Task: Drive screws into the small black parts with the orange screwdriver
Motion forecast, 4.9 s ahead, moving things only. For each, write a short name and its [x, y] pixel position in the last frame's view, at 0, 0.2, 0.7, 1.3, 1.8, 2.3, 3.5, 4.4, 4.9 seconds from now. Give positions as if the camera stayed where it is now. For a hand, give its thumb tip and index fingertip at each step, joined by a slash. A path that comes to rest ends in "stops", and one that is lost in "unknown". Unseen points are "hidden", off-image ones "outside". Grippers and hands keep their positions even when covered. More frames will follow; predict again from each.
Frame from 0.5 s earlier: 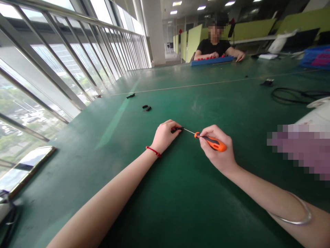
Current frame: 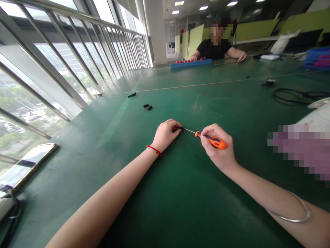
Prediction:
orange and black screwdriver: [210, 139] [209, 139] [208, 139] [208, 123] [188, 101] [190, 102] [194, 104] [194, 108] [191, 105]
right hand: [200, 137]/[204, 138] [200, 137]/[203, 138] [199, 136]/[206, 129] [199, 120]/[212, 115] [182, 86]/[185, 95] [185, 99]/[186, 97] [186, 102]/[186, 98] [186, 95]/[191, 103] [188, 99]/[188, 99]

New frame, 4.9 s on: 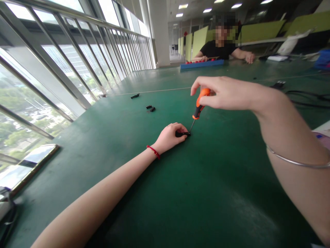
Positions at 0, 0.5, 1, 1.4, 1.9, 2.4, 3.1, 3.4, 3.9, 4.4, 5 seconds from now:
orange and black screwdriver: [199, 107] [198, 107] [203, 123] [213, 142] [214, 139] [218, 143] [214, 139] [218, 141] [211, 134] [219, 158] [227, 172]
small black plastic part: [183, 134] [183, 133] [186, 147] [187, 160] [186, 160] [187, 160] [186, 161] [186, 160] [182, 147] stops
left hand: [185, 137]/[187, 135] [187, 136]/[188, 135] [189, 149]/[189, 148] [191, 164]/[192, 161] [189, 164]/[191, 161] [188, 164]/[192, 161] [188, 164]/[192, 162] [187, 164]/[191, 162] [183, 150]/[185, 148] [178, 150]/[186, 138] [181, 148]/[183, 148]
right hand: [196, 101]/[195, 100] [190, 102]/[192, 100] [191, 116]/[204, 117] [200, 135]/[209, 135] [204, 145]/[206, 126] [204, 141]/[215, 141] [205, 145]/[208, 132] [204, 140]/[210, 135] [197, 132]/[202, 130] [212, 161]/[207, 157] [217, 172]/[215, 172]

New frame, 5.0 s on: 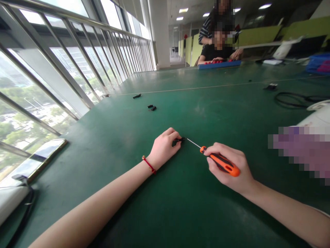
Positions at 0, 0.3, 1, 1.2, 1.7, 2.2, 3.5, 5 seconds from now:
orange and black screwdriver: [217, 158] [215, 160] [212, 160] [211, 151] [196, 118] [193, 116] [194, 115] [197, 133]
left hand: [179, 142]/[181, 142] [179, 143]/[180, 143] [179, 142]/[180, 143] [179, 142]/[179, 144] [178, 140]/[181, 140] [178, 140]/[182, 139] [178, 140]/[183, 138] [179, 140]/[181, 135]
right hand: [209, 160]/[207, 159] [208, 161]/[205, 160] [203, 160]/[206, 148] [207, 157]/[211, 147] [190, 116]/[192, 109] [187, 113]/[189, 109] [186, 116]/[190, 110] [192, 134]/[189, 132]

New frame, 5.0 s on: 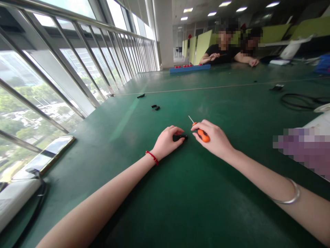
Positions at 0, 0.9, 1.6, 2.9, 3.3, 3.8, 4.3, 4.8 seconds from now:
orange and black screwdriver: [201, 132] [194, 137] [196, 134] [199, 136] [205, 130] [202, 134] stops
small black plastic part: [180, 137] [184, 137] [188, 134] [188, 137] [186, 138] [125, 134] [93, 142] [92, 145]
left hand: [182, 139]/[184, 134] [184, 138]/[184, 138] [185, 135]/[187, 133] [191, 139]/[188, 137] [185, 140]/[184, 140] [126, 137]/[124, 138] [96, 145]/[91, 147] [91, 143]/[86, 145]
right hand: [195, 134]/[192, 131] [192, 140]/[187, 137] [192, 137]/[188, 134] [193, 139]/[190, 136] [199, 133]/[198, 131] [197, 136]/[195, 135] stops

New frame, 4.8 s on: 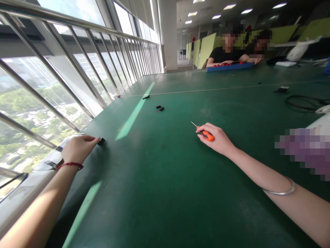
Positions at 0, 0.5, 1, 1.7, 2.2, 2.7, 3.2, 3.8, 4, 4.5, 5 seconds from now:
orange and black screwdriver: [204, 133] [204, 133] [204, 133] [211, 131] [217, 131] [220, 135] [219, 140] stops
small black plastic part: [102, 141] [102, 140] [102, 140] [156, 127] [186, 128] stops
left hand: [101, 139]/[96, 141] [103, 139]/[97, 142] [104, 139]/[98, 143] [157, 130]/[154, 131] [189, 131]/[191, 130] stops
right hand: [200, 136]/[197, 134] [200, 137]/[197, 135] [199, 137]/[197, 135] [202, 132]/[203, 131] [208, 130]/[210, 130] [210, 136]/[213, 132] [208, 139]/[212, 137] [209, 138]/[212, 138] [209, 137]/[212, 138] [208, 136]/[212, 137] [208, 136]/[215, 128]

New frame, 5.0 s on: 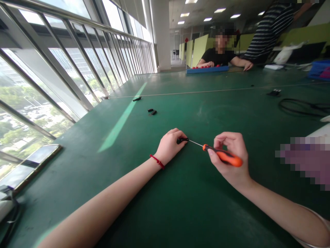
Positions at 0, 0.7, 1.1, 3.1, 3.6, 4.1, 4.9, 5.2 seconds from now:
orange and black screwdriver: [220, 154] [219, 149] [198, 113] stops
right hand: [208, 150]/[216, 142] [207, 143]/[214, 138] [193, 116]/[197, 103] [189, 110]/[195, 113] [193, 107]/[197, 112] [193, 111]/[195, 108] stops

